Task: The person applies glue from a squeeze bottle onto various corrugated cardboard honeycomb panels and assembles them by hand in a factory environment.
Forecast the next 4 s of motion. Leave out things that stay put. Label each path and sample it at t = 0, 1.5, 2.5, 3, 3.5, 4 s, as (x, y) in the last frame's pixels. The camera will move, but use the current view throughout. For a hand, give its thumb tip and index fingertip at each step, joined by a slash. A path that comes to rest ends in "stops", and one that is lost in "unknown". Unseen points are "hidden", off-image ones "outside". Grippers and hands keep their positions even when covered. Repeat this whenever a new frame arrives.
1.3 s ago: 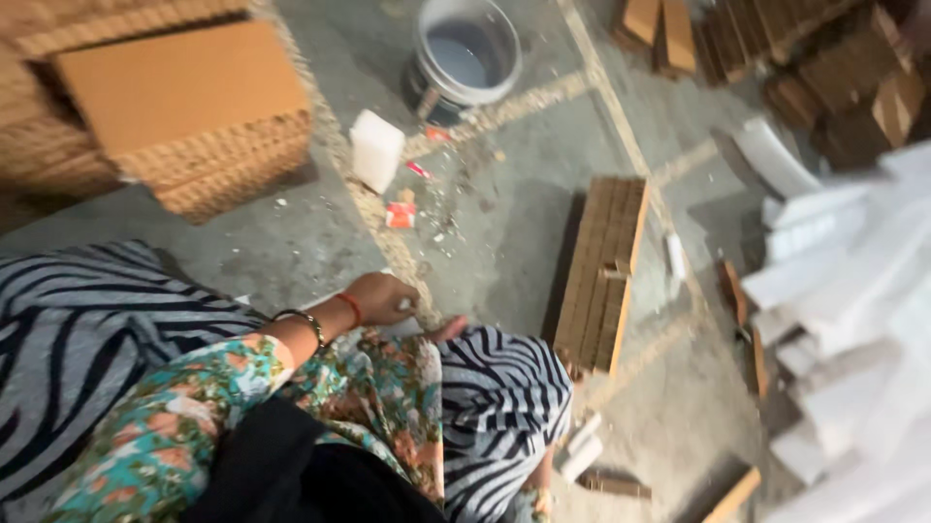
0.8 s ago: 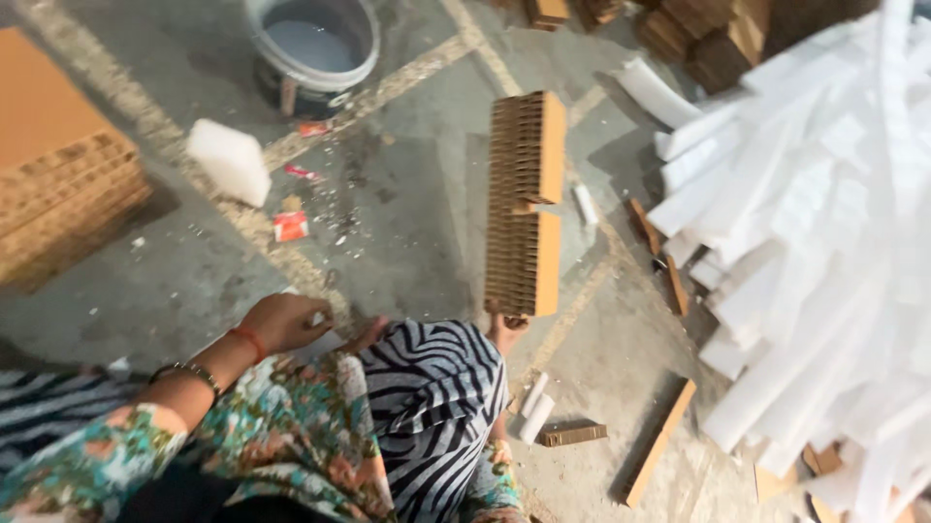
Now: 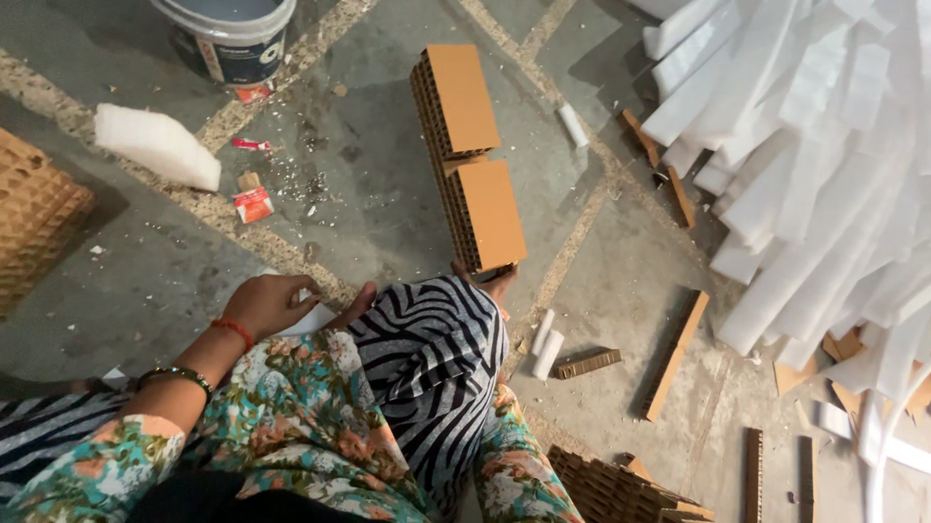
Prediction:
long notched honeycomb cardboard stack: (468, 160) (472, 162) outside outside stops
left hand: (317, 302)/(315, 292) (318, 303)/(317, 294) (332, 299)/(318, 303) (331, 297)/(315, 302) (328, 298)/(315, 297) outside
right hand: (454, 266)/(511, 258) (477, 271)/(514, 259) (97, 17)/outside (109, 44)/outside (270, 181)/(253, 128) (349, 190)/(346, 170)

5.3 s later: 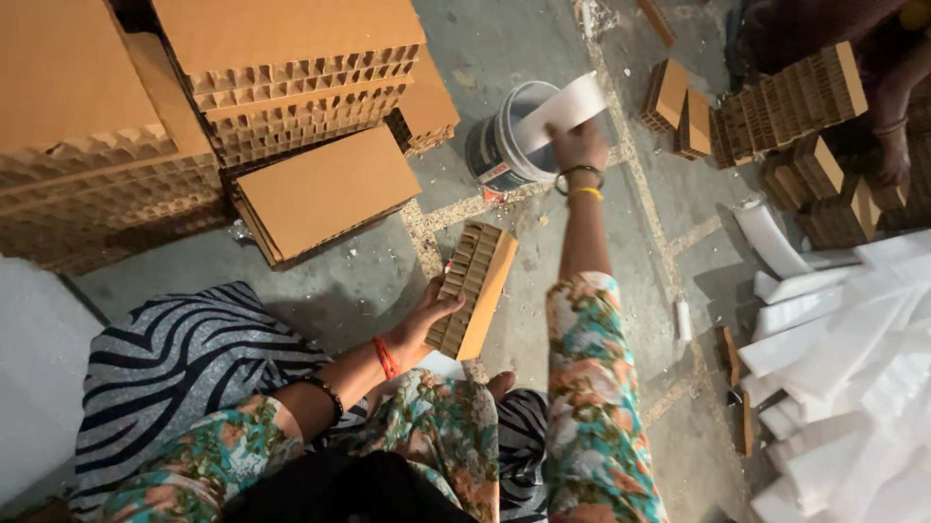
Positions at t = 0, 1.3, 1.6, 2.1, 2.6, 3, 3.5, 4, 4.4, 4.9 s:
white foam applicator block: (560, 112) (524, 301) (582, 285) (508, 372) (586, 282) (598, 313) (566, 330) (589, 302) (521, 326) (565, 282)
honeycomb cardboard block: (471, 291) (430, 275) (458, 306) (437, 273) (464, 315) (467, 320) (441, 267) (451, 285) (435, 269) (445, 289)
left hand: (458, 297)/(459, 279) (389, 275)/(432, 276) (422, 302)/(451, 310) (393, 270)/(435, 272) (427, 302)/(460, 310) (430, 298)/(462, 306) (392, 261)/(437, 266) (406, 275)/(446, 281) (389, 265)/(432, 270) (410, 275)/(448, 284)
right hand: (550, 125)/(574, 120) (469, 312)/(488, 292) (512, 272)/(539, 261) (441, 354)/(447, 331) (521, 265)/(536, 254) (531, 280)/(546, 263) (495, 317)/(511, 296) (509, 287)/(525, 273) (464, 327)/(474, 304) (502, 279)/(517, 267)

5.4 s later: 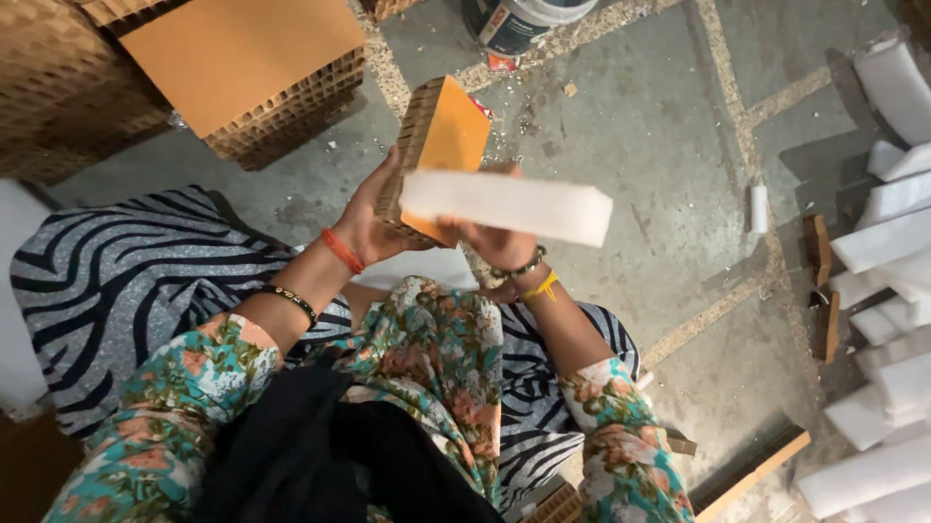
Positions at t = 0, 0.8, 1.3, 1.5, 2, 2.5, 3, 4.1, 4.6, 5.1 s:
white foam applicator block: (506, 205) (788, 203) (745, 156) (728, 156) outside outside outside (485, 218) (530, 206) (582, 154)
honeycomb cardboard block: (438, 153) (612, 177) stops
honeycomb cardboard block: (244, 55) (244, 55) (315, 36) (313, 40) (435, 170) (440, 159) (423, 136) (413, 136) (437, 193) (425, 177)
left hand: (391, 145)/(447, 162) (541, 147)/(538, 153) (334, 93)/(297, 28) (326, 98)/(299, 22) (421, 166)/(430, 131) (410, 154)/(429, 134) (373, 135)/(411, 124) (358, 125)/(413, 143) (394, 156)/(439, 167) (379, 147)/(428, 153)
right hand: (454, 217)/(461, 192) (738, 166)/(729, 173) (690, 150)/(686, 142) (674, 149)/(680, 142) outside outside outside (417, 230)/(427, 201) (469, 191)/(489, 168) (506, 160)/(532, 142)

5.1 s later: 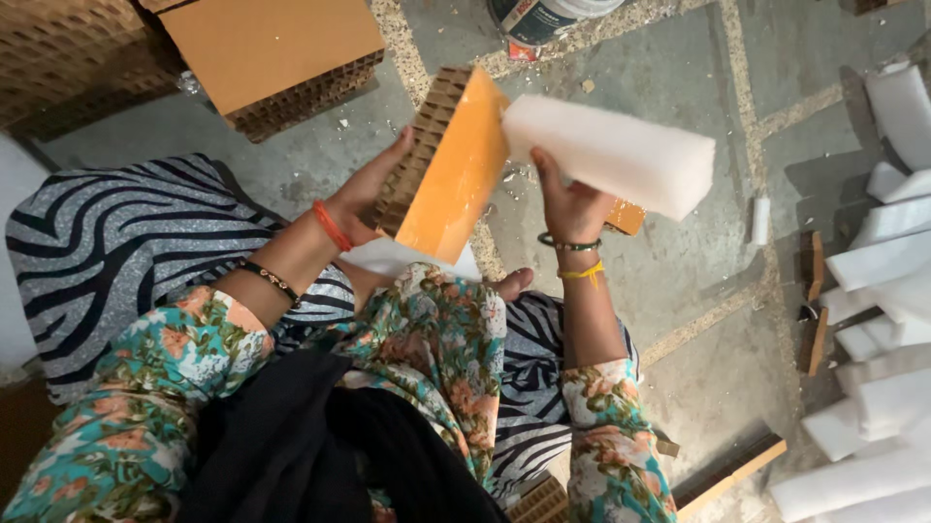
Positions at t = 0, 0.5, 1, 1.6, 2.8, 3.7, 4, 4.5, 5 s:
white foam applicator block: (608, 153) (545, 221) (545, 213) (572, 208) (619, 187) (837, 272) (820, 266) (792, 216) (730, 185)
honeycomb cardboard block: (444, 164) (421, 104) (448, 138) (442, 137) (449, 191) (590, 121) (686, 55) stops
honeycomb cardboard block: (274, 46) (274, 46) (274, 46) (274, 46) (274, 46) (274, 46) (274, 46) (274, 46) (323, 30)
left hand: (407, 130)/(453, 140) (370, 85)/(426, 102) (403, 109)/(448, 125) (393, 107)/(442, 125) (424, 154)/(460, 169) (578, 99)/(609, 111) (663, 63)/(636, 60) (360, 73)/(322, 19) (339, 93)/outside
right hand: (531, 153)/(558, 137) (487, 223)/(513, 189) (480, 214)/(506, 181) (516, 201)/(544, 181) (548, 173)/(578, 155) (804, 248)/(822, 244) (797, 244)/(809, 237) (777, 224)/(774, 201) (710, 187)/(725, 175)

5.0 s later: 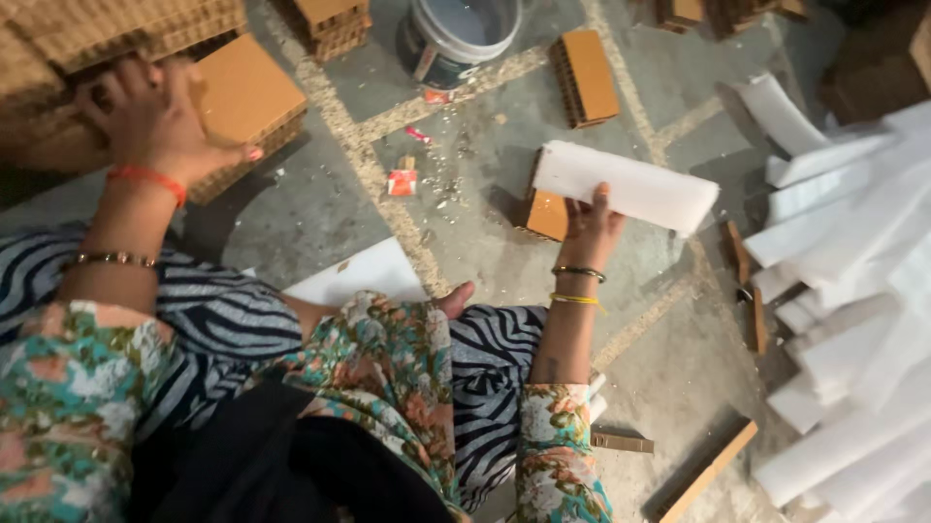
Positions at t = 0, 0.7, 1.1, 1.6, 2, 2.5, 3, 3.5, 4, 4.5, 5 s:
white foam applicator block: (626, 186) outside outside (532, 15) (439, 182) (439, 176) (454, 198) (487, 167) (488, 192) (416, 247) (504, 174)
honeycomb cardboard block: (233, 99) (347, 173) (357, 168) (342, 165) (344, 170) (344, 173) (359, 197) (339, 178) (346, 179) (318, 152) (338, 176)
left hand: (256, 152)/(186, 72) (304, 169)/(342, 169) (315, 163)/(355, 180) (299, 166)/(338, 163) (299, 167)/(339, 166) (300, 176)/(339, 173) (316, 183)/(347, 183) (290, 184)/(332, 174) (304, 170)/(347, 175) (269, 157)/(310, 152) (288, 164)/(333, 161)
right hand: (608, 190)/(621, 179) (449, 9)/outside outside (517, 44)/(555, 10) (400, 207)/(421, 181) (390, 202)/(402, 177) (398, 197)/(433, 160) (434, 184)/(452, 163) (436, 202)/(449, 173) (375, 258)/(378, 230) (442, 185)/(463, 167)

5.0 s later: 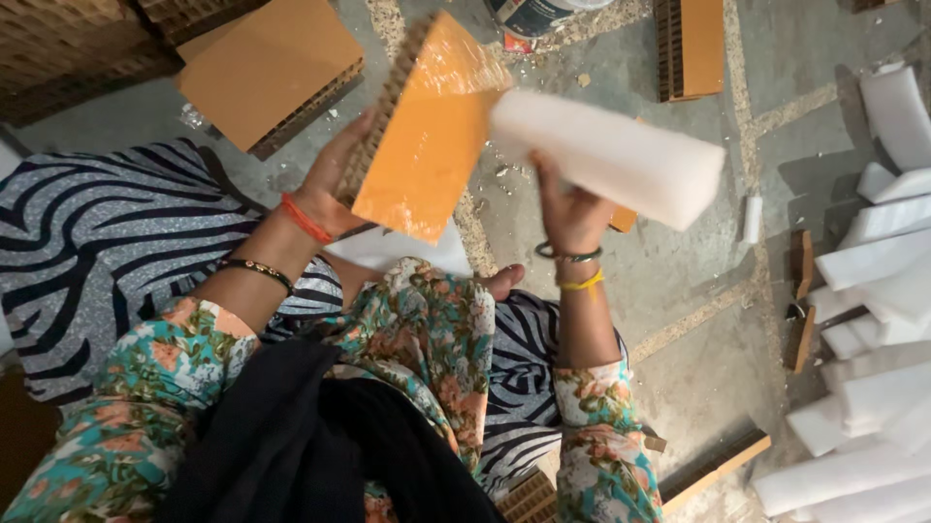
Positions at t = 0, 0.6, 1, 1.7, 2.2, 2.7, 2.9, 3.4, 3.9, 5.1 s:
white foam applicator block: (607, 155) (752, 197) (801, 229) (750, 183) outside outside outside (646, 15) (566, 99) (585, 133)
honeycomb cardboard block: (425, 128) (401, 103) (582, 118) (582, 126) (582, 126) (582, 126) (582, 126) (582, 126) (582, 126) hidden
honeycomb cardboard block: (272, 73) (272, 73) (272, 73) (315, 51) (426, 80) (430, 66) (410, 53) (411, 66) (435, 115) (431, 143)
left hand: (377, 108)/(423, 111) (352, 95)/(397, 96) (526, 98)/(543, 100) (320, 115)/(281, 11) (374, 84)/(411, 87) (388, 91)/(421, 88) (383, 82)/(414, 81) (382, 81)/(420, 81) (398, 118)/(431, 128) (391, 125)/(431, 146)
right hand: (534, 156)/(560, 139) (679, 187)/(695, 173) (773, 218)/(769, 207) (719, 189)/(716, 175) outside outside outside (607, 52)/(630, 39) (508, 93)/(525, 85) (524, 128)/(547, 118)

